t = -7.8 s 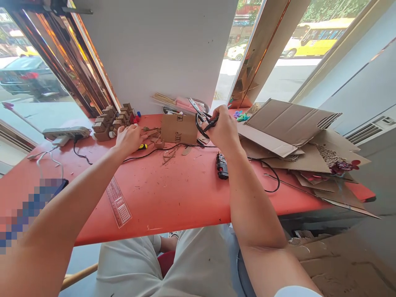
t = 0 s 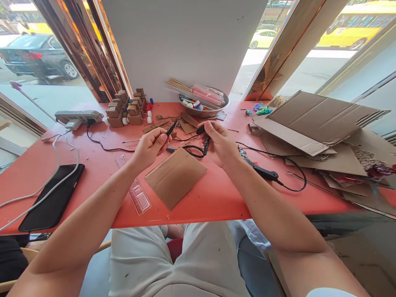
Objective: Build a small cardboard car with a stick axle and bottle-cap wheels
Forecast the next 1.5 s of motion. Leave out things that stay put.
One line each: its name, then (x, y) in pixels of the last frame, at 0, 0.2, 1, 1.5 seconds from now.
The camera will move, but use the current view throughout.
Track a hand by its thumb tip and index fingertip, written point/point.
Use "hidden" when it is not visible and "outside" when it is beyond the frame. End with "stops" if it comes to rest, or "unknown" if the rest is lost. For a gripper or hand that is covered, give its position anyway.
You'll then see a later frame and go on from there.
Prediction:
long black pen: (207, 142) (197, 151) (189, 153) (189, 154)
black pen cap: (171, 129) (174, 130) (174, 134) (174, 136)
small black tool: (200, 130) (188, 138) (185, 145) (185, 147)
left hand: (176, 132)/(168, 142) (180, 136)/(169, 141) (189, 148)/(178, 146) (188, 151)/(176, 146)
right hand: (200, 118)/(195, 129) (186, 132)/(187, 137) (174, 149)/(173, 143) (176, 150)/(172, 146)

